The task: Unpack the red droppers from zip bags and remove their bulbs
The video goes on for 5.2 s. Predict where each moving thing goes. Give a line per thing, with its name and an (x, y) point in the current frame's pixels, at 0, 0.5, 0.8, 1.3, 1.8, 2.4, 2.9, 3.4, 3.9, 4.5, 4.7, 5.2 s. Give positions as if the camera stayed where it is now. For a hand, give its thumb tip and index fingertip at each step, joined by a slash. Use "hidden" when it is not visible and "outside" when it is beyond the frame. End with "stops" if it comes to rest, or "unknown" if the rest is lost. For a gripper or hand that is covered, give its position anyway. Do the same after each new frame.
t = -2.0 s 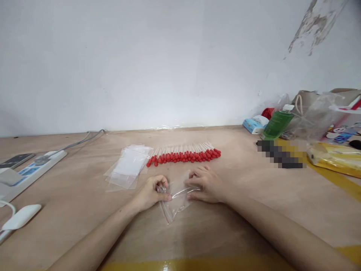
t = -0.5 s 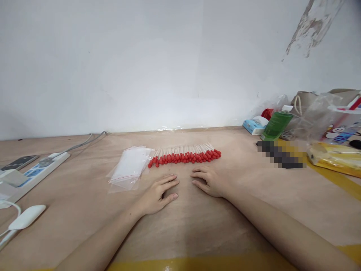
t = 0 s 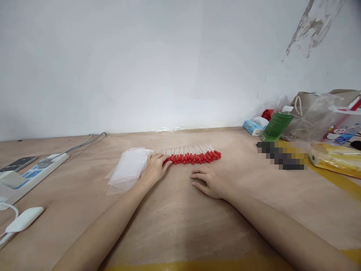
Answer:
red dropper bulb: (159, 164) (166, 164) (173, 179) (172, 179) (172, 181) (146, 159) (151, 172) (148, 174) stops
clear glass dropper tube: (168, 156) (182, 159) (188, 180) (185, 179) (184, 181) (187, 168) (184, 173) stops
red dropper bulb: hidden hidden (150, 164) (150, 164) (150, 164) (150, 164) (150, 164) (150, 161) (150, 158) (177, 175) (177, 177) (177, 181)
clear glass dropper tube: hidden hidden hidden hidden hidden hidden hidden hidden (157, 151) (190, 175) (188, 177) (187, 181)
left hand: (171, 161)/(171, 158) (164, 169)/(166, 163) (169, 182)/(174, 177) (175, 181)/(178, 179) (174, 180)/(174, 186) (145, 163)/(149, 158) (150, 173)/(149, 173) (151, 165)/(148, 164) (147, 160)/(145, 163) (172, 177)/(173, 175) (176, 180)/(178, 172) (175, 180)/(176, 183)
right hand: (195, 184)/(190, 178) (195, 183)/(192, 165) (191, 185)/(187, 171) (185, 179)/(185, 180) (186, 182)/(187, 184) (192, 171)/(191, 172) (182, 179)/(183, 174) (182, 185)/(183, 174) (186, 182)/(187, 173) (188, 175)/(185, 171) (188, 177)/(185, 176) (187, 182)/(186, 182)

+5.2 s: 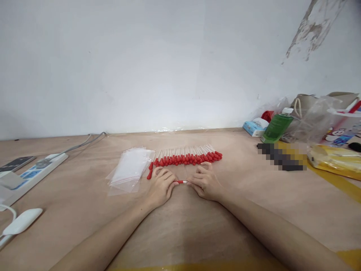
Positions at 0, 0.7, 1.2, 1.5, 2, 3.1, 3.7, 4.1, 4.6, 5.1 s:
red dropper bulb: (179, 182) (167, 176) (145, 170) (147, 175) stops
clear glass dropper tube: (188, 182) (196, 169) (193, 172) (189, 175) hidden hidden hidden hidden hidden hidden
red dropper bulb: (151, 166) (151, 166) (151, 166) (151, 166) (152, 164) (177, 184) (179, 188) (154, 165) (145, 171) hidden
clear glass dropper tube: hidden hidden hidden hidden (156, 155) (187, 185) (187, 188) (195, 169) (192, 175) hidden
left hand: (177, 181)/(178, 184) (165, 176)/(168, 176) (146, 173)/(144, 172) (147, 169)/(145, 170) (152, 166)/(148, 169) (179, 186)/(181, 180) (177, 187)/(176, 190) (153, 170)/(157, 165) (148, 172)/(144, 167) (159, 161)/(153, 157)
right hand: (189, 183)/(188, 183) (200, 173)/(195, 170) (196, 172)/(194, 173) (189, 179)/(188, 174) (187, 183)/(187, 173) (188, 186)/(184, 183) (190, 188)/(189, 188) (201, 172)/(195, 168) (192, 177)/(192, 174) (187, 184)/(189, 173)

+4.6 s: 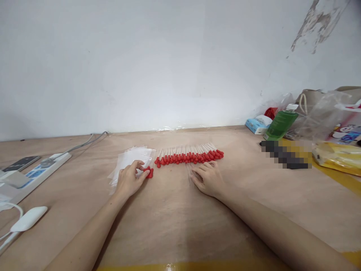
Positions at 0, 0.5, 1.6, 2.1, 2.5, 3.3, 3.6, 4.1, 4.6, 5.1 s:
red dropper bulb: (157, 161) (156, 159) (179, 178) (181, 183) (181, 184) (145, 165) (144, 172) hidden hidden hidden
clear glass dropper tube: hidden (160, 152) (191, 178) (189, 183) (190, 184) (194, 168) (192, 173) hidden hidden hidden
red dropper bulb: (159, 165) (159, 165) (159, 165) (159, 165) (159, 165) (159, 165) (159, 165) (158, 163) (163, 166) (180, 180)
clear glass dropper tube: hidden hidden hidden hidden hidden hidden hidden (160, 153) (171, 158) (192, 180)
left hand: (149, 171)/(145, 166) (160, 159)/(154, 155) (180, 182)/(182, 173) (179, 182)/(180, 185) (176, 182)/(177, 186) (146, 169)/(144, 166) (151, 170)/(149, 168) (160, 165)/(156, 166) (160, 169)/(160, 169) (175, 182)/(178, 179)
right hand: (193, 175)/(193, 173) (188, 183)/(190, 172) (191, 180)/(187, 176) (191, 184)/(190, 184) (194, 183)/(191, 184) (198, 170)/(193, 171) (190, 176)/(190, 174) (194, 177)/(197, 167) (194, 173)/(195, 166) (192, 179)/(188, 176)

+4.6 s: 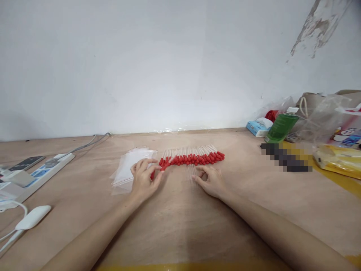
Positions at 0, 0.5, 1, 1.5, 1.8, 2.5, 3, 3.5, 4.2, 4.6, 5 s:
red dropper bulb: (164, 167) (182, 181) (181, 185) (170, 180) (164, 167) (150, 171) hidden hidden hidden hidden hidden
clear glass dropper tube: (173, 159) (193, 181) (190, 186) (197, 179) (198, 171) (188, 171) hidden hidden hidden hidden hidden
red dropper bulb: hidden hidden hidden hidden hidden (162, 164) (161, 164) (166, 161) (176, 181) (178, 183) (177, 185)
left hand: (161, 170)/(161, 170) (176, 183)/(179, 180) (179, 185)/(179, 187) (171, 181)/(172, 184) (162, 172)/(167, 167) (149, 167)/(147, 167) (166, 164)/(166, 160) (168, 161)/(170, 161) (172, 183)/(176, 175) (179, 186)/(182, 182) (177, 185)/(178, 190)
right hand: (195, 175)/(196, 168) (192, 180)/(189, 177) (191, 185)/(190, 186) (198, 180)/(197, 183) (202, 174)/(195, 169) (186, 173)/(185, 172) (185, 177)/(188, 168) (196, 170)/(197, 170) (192, 180)/(190, 169) (191, 182)/(189, 183) (192, 185)/(190, 187)

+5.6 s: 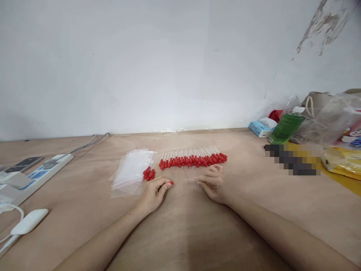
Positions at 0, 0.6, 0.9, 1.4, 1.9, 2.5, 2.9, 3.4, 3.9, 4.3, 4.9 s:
red dropper bulb: (171, 183) (146, 169) (150, 171) hidden hidden hidden hidden hidden hidden hidden hidden
red dropper bulb: hidden hidden hidden (158, 161) (157, 153) (177, 181) (178, 187) (170, 182) (139, 160) (146, 170) (146, 170)
clear glass dropper tube: hidden hidden hidden hidden (161, 141) (189, 181) (188, 187) (196, 182) (194, 173) (187, 178) hidden
left hand: (172, 184)/(175, 188) (146, 170)/(145, 164) (149, 172)/(148, 169) (160, 160)/(156, 163) (159, 154)/(156, 156) (176, 182)/(179, 179) (179, 187)/(178, 188) (172, 183)/(172, 185) (140, 162)/(137, 155) (141, 165)/(142, 166) (160, 162)/(155, 162)
right hand: (198, 182)/(193, 182) (188, 181)/(188, 180) (185, 188)/(186, 180) (195, 170)/(194, 172) (197, 170)/(197, 165) (190, 186)/(187, 178) (192, 188)/(190, 188) (198, 184)/(193, 182) (193, 172)/(193, 176) (183, 185)/(186, 179) (206, 167)/(207, 172)

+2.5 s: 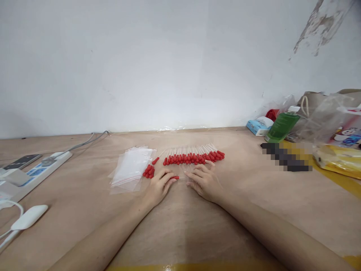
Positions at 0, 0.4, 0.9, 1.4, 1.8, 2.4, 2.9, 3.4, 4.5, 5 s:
red dropper bulb: (175, 178) (176, 183) (168, 178) (138, 157) (145, 167) stops
clear glass dropper tube: (187, 178) (186, 183) (194, 178) (192, 170) (185, 175) hidden hidden hidden hidden hidden
red dropper bulb: (155, 161) (155, 161) (155, 161) (155, 161) (155, 161) (155, 159) (157, 156) (175, 182) (177, 188) (163, 175)
clear glass dropper tube: (163, 153) (163, 153) (163, 153) (163, 153) (163, 153) (163, 152) (167, 145) (187, 181) (187, 187) (200, 169)
left hand: (174, 179)/(177, 176) (177, 184)/(176, 184) (171, 179)/(171, 182) (139, 159)/(135, 152) (140, 162)/(141, 163) (159, 160)/(154, 160) (160, 157)/(158, 158) (176, 184)/(178, 181) (175, 190)/(178, 192) (160, 177)/(163, 174)
right hand: (188, 182)/(185, 175) (190, 184)/(188, 185) (196, 180)/(191, 179) (191, 169)/(191, 173) (181, 181)/(184, 175) (204, 164)/(204, 169) (201, 167)/(200, 164) (189, 184)/(187, 180) (193, 188)/(185, 186) (203, 171)/(197, 170)

